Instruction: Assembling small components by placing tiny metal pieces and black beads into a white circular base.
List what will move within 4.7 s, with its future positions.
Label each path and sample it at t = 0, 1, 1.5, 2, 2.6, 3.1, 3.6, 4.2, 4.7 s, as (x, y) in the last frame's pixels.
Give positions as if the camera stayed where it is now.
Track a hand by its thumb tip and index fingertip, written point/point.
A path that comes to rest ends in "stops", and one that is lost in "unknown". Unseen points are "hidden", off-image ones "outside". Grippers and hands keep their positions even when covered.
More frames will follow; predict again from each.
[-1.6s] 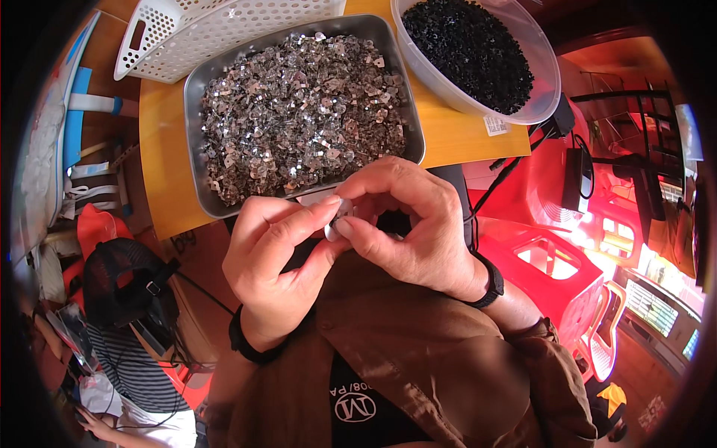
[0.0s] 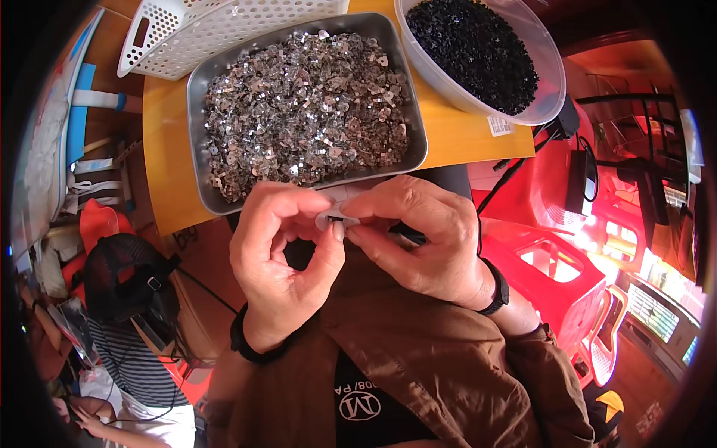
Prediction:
left hand: (337, 223)/(321, 204) (338, 236)/(322, 197) (337, 230)/(326, 200) (338, 234)/(333, 205) (347, 232)/(322, 193) (337, 224)/(329, 201) (326, 225)/(316, 212) (326, 224)/(314, 209) (329, 228)/(312, 217)
right hand: (359, 231)/(356, 212) (351, 215)/(340, 197) (341, 219)/(340, 201) (345, 219)/(346, 201) (350, 221)/(344, 197) (353, 226)/(352, 203) (351, 229)/(346, 215) (351, 215)/(352, 199) (350, 219)/(361, 207)

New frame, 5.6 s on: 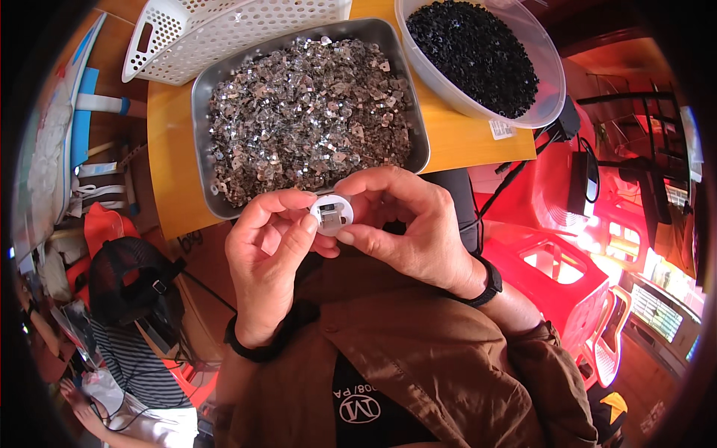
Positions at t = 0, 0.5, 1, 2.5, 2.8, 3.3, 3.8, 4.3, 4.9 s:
white circular base with metal and black inserts: (332, 215) (337, 217) (334, 222) (323, 189) (395, 149) hidden hidden hidden hidden
white circular base: hidden hidden hidden hidden hidden hidden hidden outside (315, 213)
left hand: (312, 219)/(310, 197) (300, 219)/(310, 200) (293, 214)/(297, 195) (242, 211)/(246, 195) (217, 213)/(221, 203) (224, 209)/(225, 198) (217, 218)/(220, 210) (222, 221)/(228, 215) (292, 211)/(289, 195)
right hand: (345, 231)/(344, 198) (348, 238)/(337, 192) (345, 245)/(332, 197) (339, 221)/(327, 163) (411, 158)/(389, 113) outside (307, 23)/(308, 17) outside (325, 242)/(310, 188)

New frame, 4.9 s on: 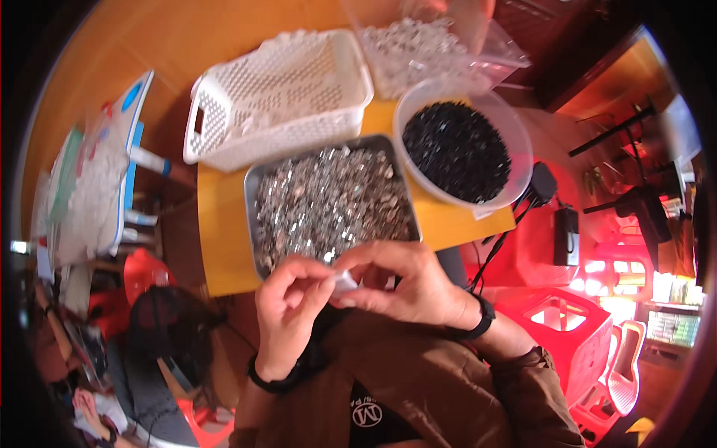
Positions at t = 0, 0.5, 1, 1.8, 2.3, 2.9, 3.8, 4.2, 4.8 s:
white circular base: (342, 282) (353, 291) (346, 290) (347, 302) (340, 302) (308, 280) (344, 286) (356, 284) (362, 286)
tiny metal piece: hidden hidden hidden hidden hidden hidden (354, 275) (353, 268) (361, 261)
left hand: (327, 281)/(325, 271) (337, 292)/(342, 275) (335, 297)/(335, 273) (340, 314)/(338, 277) (330, 313)/(328, 284) (291, 286)/(299, 262) (348, 287)/(346, 275) (345, 274)/(349, 270) (358, 272)/(358, 267)
right hand: (347, 300)/(339, 267) (366, 305)/(354, 271) (355, 312)/(355, 276) (345, 313)/(344, 279) (346, 312)/(346, 281) (367, 214)/(363, 210) (373, 280)/(370, 270) (371, 274)/(373, 263) (365, 270)/(369, 265)

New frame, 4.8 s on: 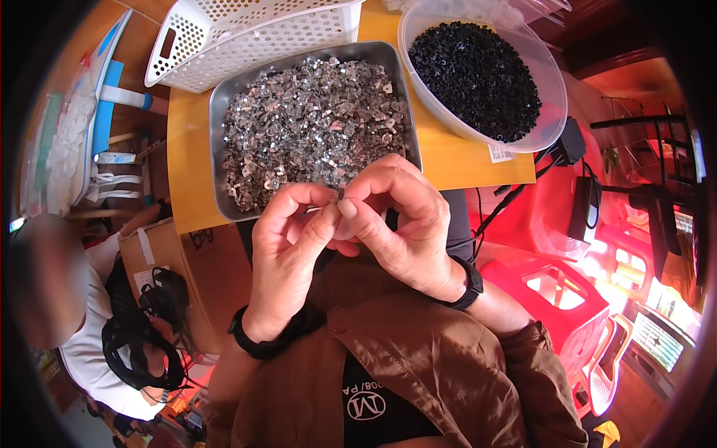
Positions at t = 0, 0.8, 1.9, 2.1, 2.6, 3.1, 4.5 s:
white circular base: (339, 228) (333, 210) (341, 225) (344, 228) (349, 229) (345, 225) (328, 219)
tiny metal piece: (341, 194) (343, 216) (343, 226) (346, 230) (345, 233) hidden (329, 218)
left hand: (335, 209)/(336, 202) (317, 223)/(314, 173) (322, 235)/(321, 183) (324, 236)/(326, 187) (337, 247)/(331, 193) (336, 242)/(339, 208) (317, 232)/(319, 189)
right hand: (344, 207)/(351, 200) (358, 228)/(366, 218) (363, 236)/(360, 217) (364, 238)/(359, 221) (373, 235)/(364, 222) (361, 227)/(365, 212) (343, 227)/(346, 202)

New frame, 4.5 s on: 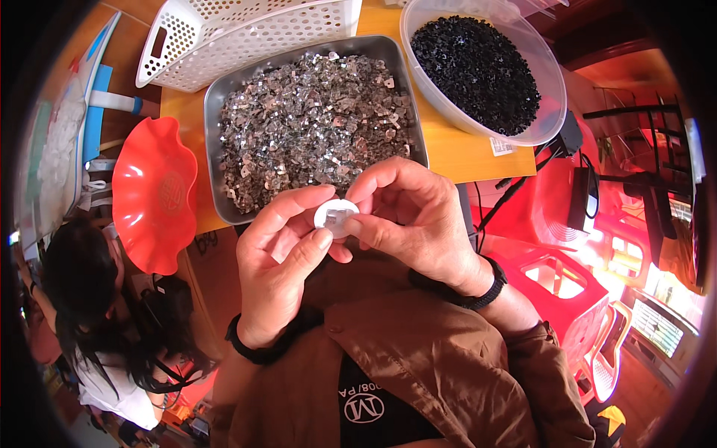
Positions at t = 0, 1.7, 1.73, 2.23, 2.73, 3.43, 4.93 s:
white circular base: (336, 218) (303, 210) (305, 211) (306, 212) (313, 222) (341, 246) (335, 254)
tiny metal piece: (337, 217) (302, 210) (303, 210) (304, 212) hidden hidden hidden
tiny black plastic piece: hidden hidden hidden hidden (451, 131) (356, 227) (353, 230)
left hand: (324, 232)/(324, 187) (298, 225)/(283, 191) (299, 225)/(284, 191) (299, 227)/(284, 195) (299, 216)/(306, 184) (349, 229)/(353, 216) (341, 228)/(347, 228)
right hand: (352, 226)/(354, 200) (508, 97)/(503, 87) (509, 96)/(503, 86) (497, 98)/(496, 92) (462, 135)/(464, 127) (369, 227)/(373, 220) (361, 240)/(365, 224)

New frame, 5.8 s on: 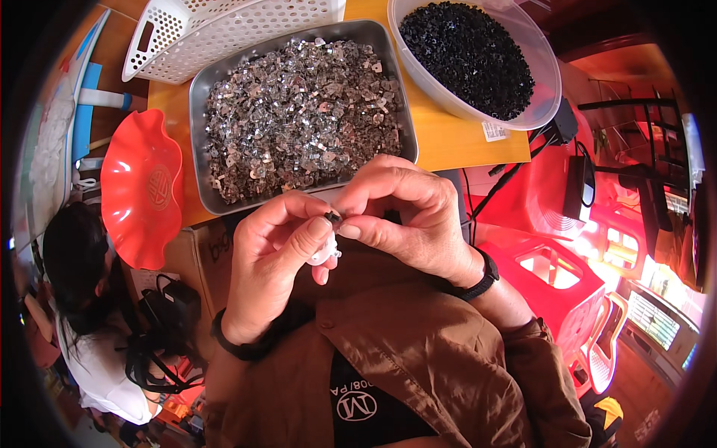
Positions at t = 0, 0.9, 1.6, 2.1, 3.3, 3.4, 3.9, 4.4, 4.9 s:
white circular base: (324, 250) (322, 245) (320, 246) (325, 260) (320, 254) (318, 251) (320, 251) (317, 217) (323, 223)
tiny black plastic piece: (333, 217) (330, 217) (335, 221) hidden (338, 232) (339, 229) (334, 224) (338, 213) (330, 215)
left hand: (322, 220)/(330, 215) (324, 223)/(321, 212) (327, 228)/(323, 219) (332, 236)/(332, 229) (323, 231)/(323, 226) (321, 229)/(322, 225) (323, 228)/(320, 221) (323, 237)/(314, 189) (330, 241)/(316, 206)
right hand: (347, 228)/(340, 207) (344, 227)/(338, 209) (346, 224)/(341, 212) (353, 225)/(340, 220) (349, 234)/(348, 223) (350, 232)/(349, 223) (346, 225)/(346, 216) (355, 216)/(354, 204) (355, 215)/(350, 205)

